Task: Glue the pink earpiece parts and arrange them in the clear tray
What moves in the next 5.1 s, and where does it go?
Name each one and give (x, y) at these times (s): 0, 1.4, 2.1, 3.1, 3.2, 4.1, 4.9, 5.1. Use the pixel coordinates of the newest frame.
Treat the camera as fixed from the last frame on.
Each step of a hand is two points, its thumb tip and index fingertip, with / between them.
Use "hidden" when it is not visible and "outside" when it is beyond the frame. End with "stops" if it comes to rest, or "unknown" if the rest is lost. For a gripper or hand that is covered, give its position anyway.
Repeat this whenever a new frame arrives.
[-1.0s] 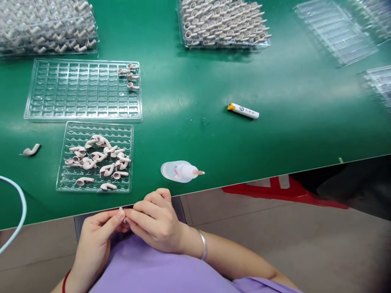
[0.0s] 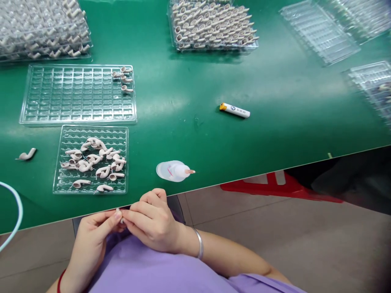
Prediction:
translucent glue bottle: (173, 171) (173, 171) (173, 171) (166, 165) (170, 165) (148, 191) (137, 216) (135, 217)
pink earpiece shell: (119, 215) (110, 96) (120, 97) (124, 101) stops
pink earpiece shell: hidden hidden hidden (90, 142) (91, 138) (88, 200) (98, 208) (98, 208)
left hand: (123, 215)/(124, 215) (114, 102)/(114, 101) (126, 93)/(122, 96) (96, 142)/(90, 146) (96, 140)/(89, 142) (84, 202)/(87, 196) (94, 216)/(95, 209) (94, 217)/(96, 208)
right hand: (125, 216)/(124, 214) (184, 170)/(192, 159) (154, 182)/(169, 150) (157, 174)/(159, 156) (161, 174)/(161, 154) (146, 202)/(145, 177) (139, 227)/(132, 205) (138, 227)/(130, 204)

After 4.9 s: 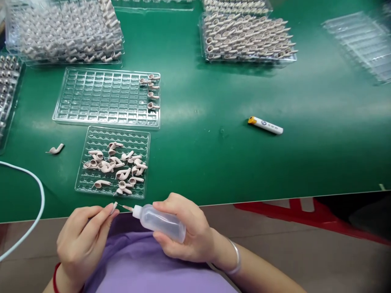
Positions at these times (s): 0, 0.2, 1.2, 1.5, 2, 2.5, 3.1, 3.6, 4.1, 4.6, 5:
translucent glue bottle: (160, 221) (158, 221) (171, 207) (184, 181) stops
pink earpiece shell: (114, 207) (115, 207) (115, 215) (123, 222) (131, 219) (133, 218) (132, 218) (136, 129) (150, 108) (152, 114) (152, 114)
left hand: (109, 213)/(113, 207) (109, 215)/(114, 207) (109, 221)/(115, 211) (124, 227)/(127, 222) (133, 220)/(136, 224) (135, 219)/(136, 221) (134, 223)/(136, 223) (131, 132)/(133, 133) (148, 109)/(148, 112) (129, 112)/(129, 114) (111, 141)/(106, 147)
right hand: (158, 232)/(154, 209) (156, 232)/(152, 208) (170, 219)/(170, 189) (174, 191)/(181, 166) (142, 220)/(138, 220) (141, 219)/(138, 219) (141, 221)/(140, 220) (211, 189)/(206, 193) (213, 184)/(206, 189) (211, 183)/(206, 190) (180, 201)/(195, 167)

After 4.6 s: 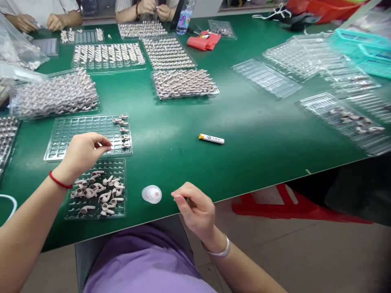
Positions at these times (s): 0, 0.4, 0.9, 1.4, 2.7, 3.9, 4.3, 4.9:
translucent glue bottle: (152, 194) (152, 194) (139, 214) (136, 224) (133, 235) (125, 260) (125, 260) (152, 231)
pink earpiece shell: hidden hidden (94, 174) (102, 230) (103, 231) (118, 240) (118, 240) (115, 247)
left hand: (109, 149)/(110, 149) (98, 172)/(94, 178) (94, 173)/(91, 179) (99, 237)/(102, 227) (102, 236)/(103, 228) (122, 241)/(129, 247) (122, 239)/(127, 245) (118, 252)/(118, 251)
right hand: (176, 196)/(173, 202) (156, 215)/(160, 184) (137, 228)/(132, 208) (140, 238)/(136, 211) (140, 249)/(132, 226) (132, 241)/(127, 244) (132, 242)/(127, 244) (140, 237)/(148, 223)

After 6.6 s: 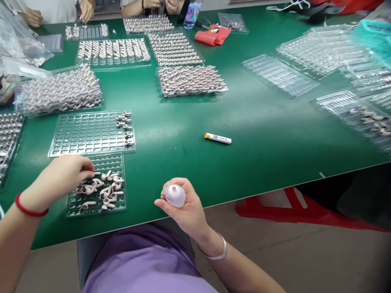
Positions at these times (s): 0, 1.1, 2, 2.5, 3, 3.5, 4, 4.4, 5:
translucent glue bottle: (175, 195) (140, 212) (139, 233) (139, 233) (144, 231) (127, 256) (128, 254) (127, 253) (169, 197)
pink earpiece shell: (96, 173) (112, 226) (106, 226) (106, 225) (106, 225) (117, 239) stops
left hand: (92, 173)/(91, 178) (110, 230)/(120, 225) (102, 233)/(105, 223) (102, 233)/(106, 222) (102, 233)/(105, 222) (121, 245)/(126, 249) (123, 239)/(126, 245) (123, 239)/(124, 243) (120, 243)/(121, 241)
right hand: (156, 202)/(167, 190) (130, 230)/(135, 205) (139, 244)/(131, 221) (140, 243)/(131, 221) (142, 243)/(137, 219) (132, 243)/(119, 238) (131, 241)/(125, 238) (132, 239)/(125, 238) (154, 211)/(159, 187)

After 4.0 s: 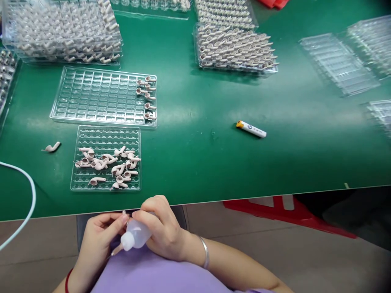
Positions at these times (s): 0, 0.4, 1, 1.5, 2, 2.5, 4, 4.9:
translucent glue bottle: (136, 234) (135, 233) (193, 182) (189, 175) (190, 175) (190, 175) (154, 214) (161, 213)
pink earpiece shell: (125, 215) (124, 215) (129, 219) (133, 142) (137, 94) (140, 99) stops
pink earpiece shell: hidden hidden hidden hidden hidden (121, 145) (111, 204) (110, 207)
left hand: (128, 217)/(129, 222) (129, 217)/(128, 220) (129, 223)/(130, 221) (130, 143)/(130, 144) (138, 94)/(139, 97) (122, 144)/(115, 145) (106, 209)/(111, 201) (104, 214)/(109, 207)
right hand: (139, 221)/(133, 218) (140, 219)/(134, 218) (173, 195)/(180, 170) (172, 184)/(178, 165) (172, 183)/(179, 163) (172, 183)/(178, 163) (148, 224)/(148, 202) (154, 226)/(155, 199)

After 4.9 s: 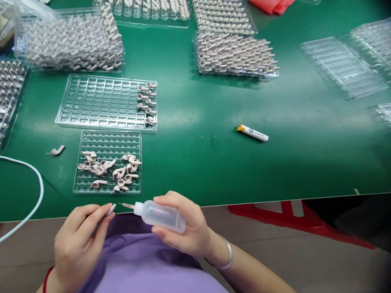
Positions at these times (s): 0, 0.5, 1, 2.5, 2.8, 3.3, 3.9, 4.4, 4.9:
translucent glue bottle: (161, 216) (138, 237) (137, 235) (195, 178) (196, 177) (195, 177) (179, 189) (153, 221) (152, 221)
pink earpiece shell: (111, 209) (126, 219) (127, 217) (132, 109) (140, 109) (141, 114) stops
pink earpiece shell: hidden hidden hidden hidden hidden hidden (117, 181) (111, 206) (112, 207)
left hand: (105, 216)/(111, 209) (130, 224)/(132, 231) (131, 219)/(133, 227) (128, 110)/(131, 109) (139, 108)/(140, 112) (132, 145)/(128, 149) (113, 189)/(116, 180) (105, 214)/(113, 205) (106, 213)/(113, 205)
right hand: (154, 229)/(155, 202) (144, 225)/(136, 222) (144, 224)/(135, 219) (178, 186)/(182, 167) (180, 186)/(183, 168) (178, 185)/(184, 168) (169, 200)/(182, 176) (149, 231)/(146, 206) (149, 230)/(144, 205)

